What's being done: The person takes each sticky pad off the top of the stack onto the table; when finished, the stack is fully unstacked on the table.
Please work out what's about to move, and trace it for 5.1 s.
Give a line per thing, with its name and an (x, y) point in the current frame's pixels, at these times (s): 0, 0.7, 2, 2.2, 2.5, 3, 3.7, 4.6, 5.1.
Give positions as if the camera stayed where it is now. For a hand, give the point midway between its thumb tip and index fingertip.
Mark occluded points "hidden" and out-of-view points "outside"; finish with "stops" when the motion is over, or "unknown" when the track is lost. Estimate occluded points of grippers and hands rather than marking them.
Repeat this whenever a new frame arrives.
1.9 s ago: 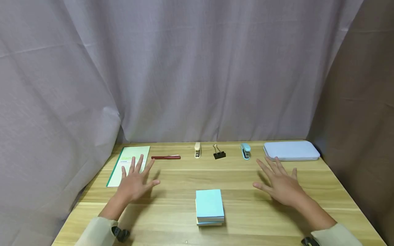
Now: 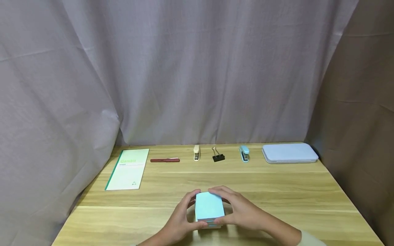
blue sticky pad: (209, 206) (231, 176) stops
blue sticky pad: hidden (209, 207) (209, 207) (209, 207) (209, 207) (209, 208) (231, 190) (253, 175) (253, 175)
right hand: (216, 203) (238, 174) (229, 176) (224, 185) (216, 202) (214, 206) (236, 188) (258, 174) (257, 174)

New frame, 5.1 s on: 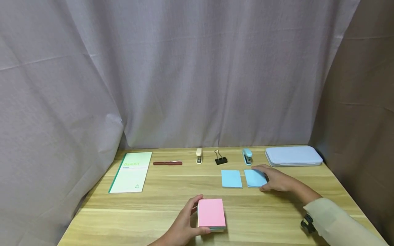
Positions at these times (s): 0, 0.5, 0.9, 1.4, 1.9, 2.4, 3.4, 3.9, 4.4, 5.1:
pink sticky pad: (211, 213) (211, 213) (211, 213) (212, 212) (216, 210) (247, 192) (282, 180) stops
right hand: (261, 177) (251, 179) (229, 196) (217, 211) (222, 208) (253, 190) (287, 179) (284, 179) (258, 184) (220, 209)

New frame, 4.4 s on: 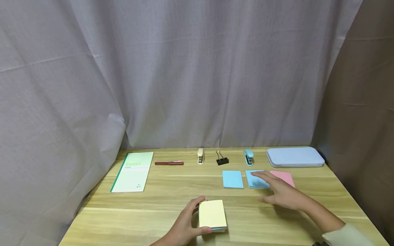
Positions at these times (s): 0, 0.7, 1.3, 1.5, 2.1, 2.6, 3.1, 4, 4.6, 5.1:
yellow sticky pad: (212, 214) (212, 214) (212, 214) (217, 212) (235, 192) (235, 201) stops
blue sticky pad: hidden hidden hidden (209, 215) (209, 215) (209, 215) (209, 215) (212, 215) (232, 210) (261, 203)
right hand: (259, 185) (221, 209) (221, 209) (224, 208) (244, 191) (242, 199) (242, 199) (221, 212) (241, 206) (268, 201)

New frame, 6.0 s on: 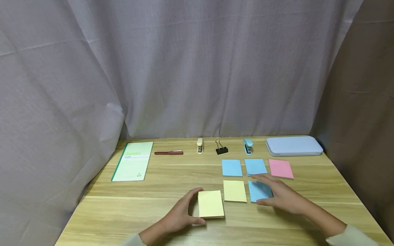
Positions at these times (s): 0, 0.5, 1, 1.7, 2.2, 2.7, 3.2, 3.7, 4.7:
yellow sticky pad: (211, 204) (211, 204) (211, 204) (228, 201) (265, 192) (292, 195) stops
right hand: (258, 187) (226, 199) (220, 201) (235, 198) (271, 190) (298, 193) (293, 191) (250, 193) (223, 203)

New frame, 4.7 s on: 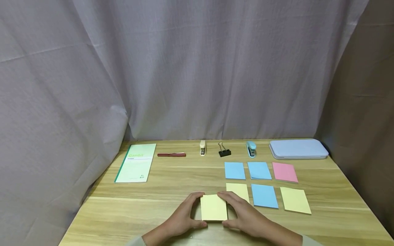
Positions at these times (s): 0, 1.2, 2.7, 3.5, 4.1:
yellow sticky pad: (214, 208) (241, 224) stops
yellow sticky pad: hidden (213, 207) (241, 213) (268, 227) (269, 235)
right hand: (226, 206) (249, 221) (250, 211) (276, 225) (237, 205)

